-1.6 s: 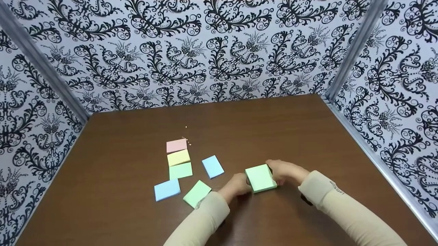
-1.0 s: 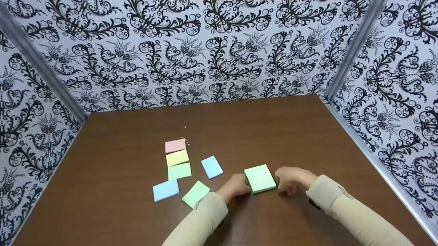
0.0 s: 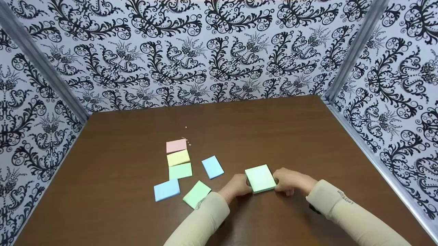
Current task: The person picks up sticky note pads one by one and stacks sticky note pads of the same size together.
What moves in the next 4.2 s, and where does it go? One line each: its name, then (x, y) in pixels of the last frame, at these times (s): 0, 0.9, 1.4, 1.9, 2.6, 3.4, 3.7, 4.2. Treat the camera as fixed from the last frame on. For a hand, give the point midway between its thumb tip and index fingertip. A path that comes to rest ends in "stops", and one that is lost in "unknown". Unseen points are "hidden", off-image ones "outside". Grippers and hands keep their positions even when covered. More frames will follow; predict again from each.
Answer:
left hand: (249, 190) (249, 193) (249, 190) (248, 192) (159, 157) (169, 168) (174, 173) (178, 184)
right hand: (281, 190) (278, 191) (274, 192) (276, 191) (289, 143) (245, 143) (215, 158) (209, 170)

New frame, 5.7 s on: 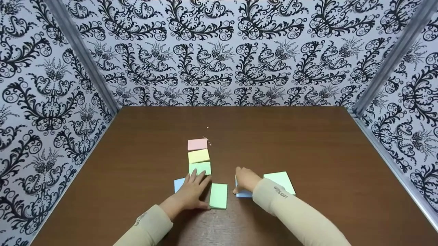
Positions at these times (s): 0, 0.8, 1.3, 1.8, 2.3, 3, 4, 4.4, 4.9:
small green sticky note pad: (218, 196) (218, 196) (219, 196) (223, 196) (225, 195) (225, 195) (226, 193) (236, 185) (244, 184)
left hand: (212, 193) (219, 193) (220, 198) (222, 201) (224, 196) (224, 191) (229, 185) (237, 176) (247, 176)
right hand: (237, 186) (248, 187) (249, 190) (250, 190) (254, 184) (255, 182) (252, 180) (256, 186) (257, 186)

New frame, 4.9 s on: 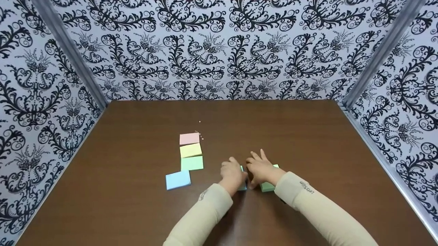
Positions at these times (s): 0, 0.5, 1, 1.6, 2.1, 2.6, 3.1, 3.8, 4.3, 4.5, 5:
left hand: (240, 169) (241, 171) (242, 172) (241, 173) (239, 169) (225, 191) (230, 193) (230, 190) (220, 185) (200, 174) (169, 175)
right hand: (249, 179) (248, 180) (248, 180) (249, 181) (249, 181) (252, 183) (250, 184) (250, 184) (247, 169) (243, 162) (240, 173)

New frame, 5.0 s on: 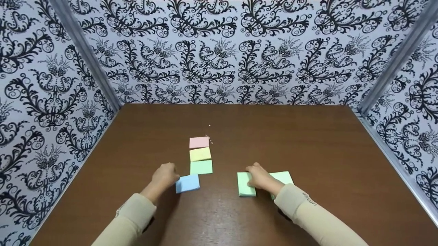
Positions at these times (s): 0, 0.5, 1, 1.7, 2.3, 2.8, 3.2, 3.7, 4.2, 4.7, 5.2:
small blue sticky note pad: (188, 184) (188, 183) (188, 183) (193, 188) (202, 189) (203, 191) (202, 192) (204, 191) stops
left hand: (178, 178) (184, 183) (186, 186) (190, 190) (203, 196) (200, 196) (202, 193) (204, 194) (208, 193) (206, 190) (206, 195)

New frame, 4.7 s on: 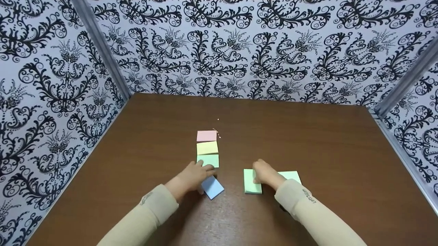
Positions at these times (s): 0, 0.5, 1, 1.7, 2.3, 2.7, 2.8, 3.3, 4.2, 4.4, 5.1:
small blue sticky note pad: (211, 187) (212, 187) (214, 188) (219, 187) (220, 187) (220, 186) (224, 182) (249, 178) (254, 180) stops
left hand: (211, 185) (211, 190) (214, 192) (220, 189) (224, 181) (225, 178) (229, 176) (252, 174) (258, 177) stops
right hand: (255, 180) (256, 181) (256, 181) (255, 180) (256, 181) (256, 181) (255, 180) (261, 172) stops

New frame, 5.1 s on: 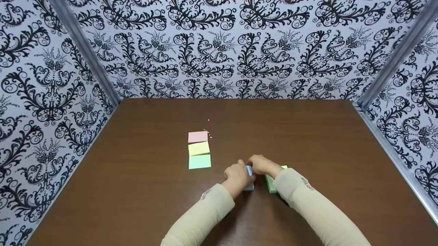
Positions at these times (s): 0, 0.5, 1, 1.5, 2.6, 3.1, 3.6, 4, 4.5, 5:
left hand: (249, 175) (249, 175) (248, 174) (238, 177) (240, 182) (241, 182) unknown

